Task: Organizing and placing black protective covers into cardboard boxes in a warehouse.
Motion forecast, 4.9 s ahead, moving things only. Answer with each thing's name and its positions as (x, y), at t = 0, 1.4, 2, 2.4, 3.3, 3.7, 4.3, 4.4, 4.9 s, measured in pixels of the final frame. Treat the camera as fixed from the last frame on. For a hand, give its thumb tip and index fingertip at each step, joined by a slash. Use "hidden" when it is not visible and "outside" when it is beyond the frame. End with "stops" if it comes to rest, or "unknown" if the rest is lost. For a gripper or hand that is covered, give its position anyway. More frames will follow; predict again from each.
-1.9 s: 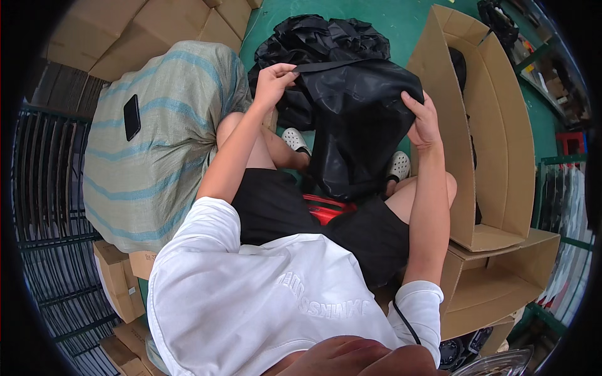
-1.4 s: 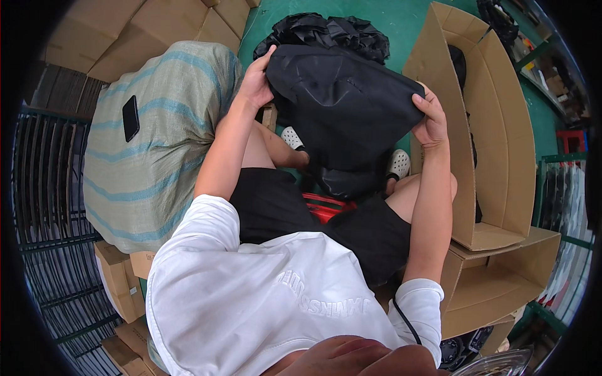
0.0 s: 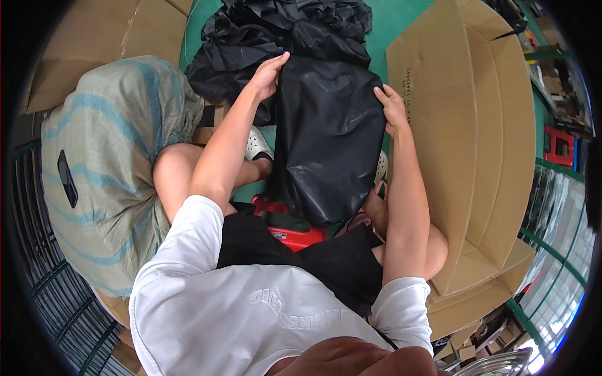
black protective cover: (329, 136) (327, 146) (320, 139) (324, 141) (323, 140) (329, 140) (325, 139) (323, 142) (324, 150)
left hand: (289, 54)/(298, 61) (301, 202)/(302, 203) (274, 187)/(280, 185) (275, 186)/(282, 190) (263, 172)/(262, 179) (290, 140)/(294, 143) (280, 138)/(268, 139) (287, 128)/(271, 121) (354, 95)/(349, 75)
right hand: (375, 88)/(370, 85) (367, 174)/(372, 169) (361, 172)/(362, 173) (356, 196)/(351, 199) (393, 138)/(390, 137) (374, 157)/(378, 146) (377, 148)/(382, 135) (376, 150)/(381, 137) (377, 147)/(382, 132)

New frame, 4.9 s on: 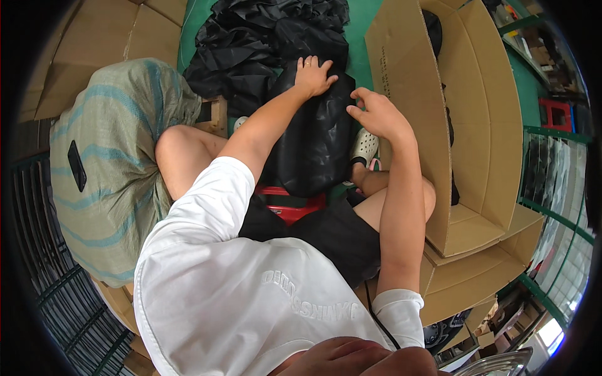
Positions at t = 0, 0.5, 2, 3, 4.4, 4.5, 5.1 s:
left hand: (335, 77)/(328, 60) (346, 82)/(335, 74) (323, 138)/(319, 112) (326, 137)/(320, 113) unknown
right hand: (352, 109)/(356, 98) (340, 96)/(344, 84) (311, 104)/(314, 98) (307, 103)/(311, 95) (391, 12)/outside (391, 11)/outside outside

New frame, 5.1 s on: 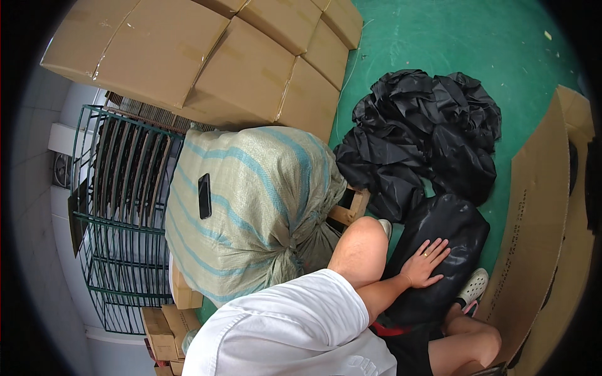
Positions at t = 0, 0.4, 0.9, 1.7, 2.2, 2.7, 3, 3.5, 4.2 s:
black protective cover: hidden hidden hidden (390, 150) (392, 143) (408, 171) (388, 314) (422, 360) (408, 317)

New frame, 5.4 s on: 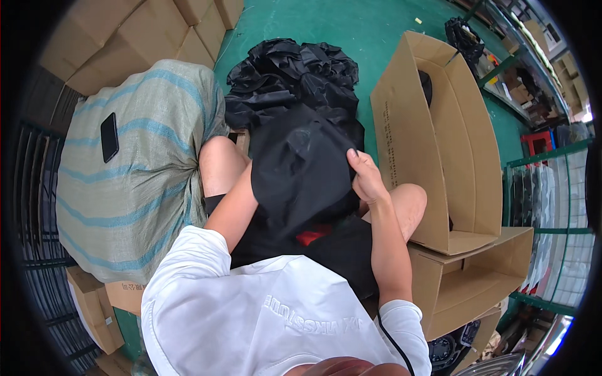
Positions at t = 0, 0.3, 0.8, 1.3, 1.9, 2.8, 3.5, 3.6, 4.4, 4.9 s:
black protective cover: (303, 169) (324, 160) (324, 161) (326, 216) (327, 148) (326, 161) stops
left hand: (292, 119)/(315, 109) (274, 121)/(303, 125) (253, 141)/(271, 128) (251, 211)/(268, 192) (298, 97)/(305, 102) (292, 144)/(292, 153) (287, 189)/(288, 198) (290, 190)/(292, 198) (289, 202)/(290, 204) (280, 162)/(282, 173)
right hand: (349, 153)/(333, 157) (372, 146)/(355, 144) (407, 164)/(388, 160) (417, 225)/(409, 223) (371, 119)/(364, 119) (370, 152)/(368, 161) (350, 201)/(352, 200) (347, 202)/(348, 203) (343, 215)/(339, 220) (363, 179)/(361, 185)

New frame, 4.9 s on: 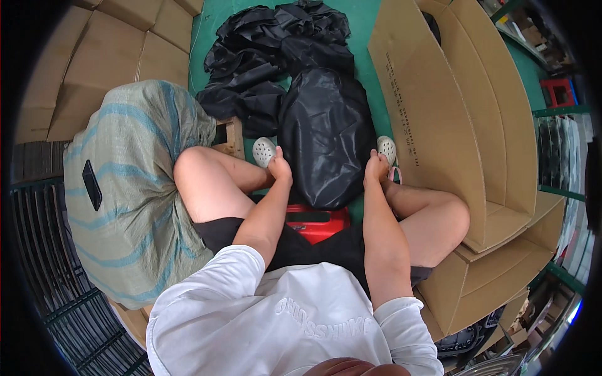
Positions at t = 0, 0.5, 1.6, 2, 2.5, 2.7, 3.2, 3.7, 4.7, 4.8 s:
black protective cover: (326, 136) (325, 141) (333, 152) stops
black protective cover: hidden hidden (262, 109) (262, 109) (262, 109) (265, 109) (255, 96) (233, 36) (313, 85) (308, 98)
left hand: (276, 146)/(282, 156) (275, 102)/(285, 106) (298, 90)/(300, 96) (289, 100)/(287, 106) (270, 116)/(263, 121) (272, 116)/(270, 122) (247, 79)/(246, 88) (197, 11)/(200, 28) (286, 99)/(301, 106) (266, 90)/(293, 102)
right hand: (373, 149)/(373, 155) (375, 110)/(369, 118) (368, 98)/(366, 103) (372, 88)/(380, 90) (315, 116)/(324, 92) (316, 115)/(325, 92) (319, 107)/(328, 90) (291, 116)/(292, 84) (322, 70)/(313, 70) (302, 102)/(296, 98)

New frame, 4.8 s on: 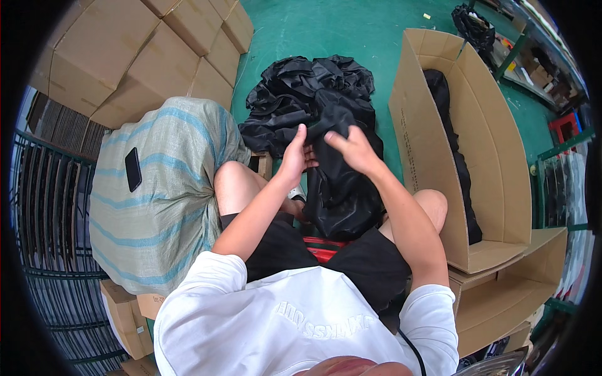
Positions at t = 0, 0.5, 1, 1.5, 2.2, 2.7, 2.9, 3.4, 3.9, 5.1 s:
black protective cover: (334, 136) (316, 178) (325, 201) (338, 156) (337, 127) (333, 130) (329, 133) (309, 280) (345, 154) (346, 167)
left hand: (304, 126)/(322, 140) (300, 146)/(309, 143) (322, 173)/(336, 170) (265, 153)/(296, 139) (259, 113)/(280, 103) (277, 123)/(290, 112) (262, 123)/(279, 115) (203, 266)/(225, 272) (305, 107)/(314, 102) (320, 167)/(315, 173)
right hand: (329, 138)/(325, 136) (329, 201)/(326, 200) (358, 176)/(315, 142) (372, 117)/(353, 114) (400, 100)/(376, 98) (390, 106)/(370, 100) (388, 112)/(372, 103) (451, 256)/(429, 254) (386, 129)/(383, 123) (375, 170)/(380, 172)

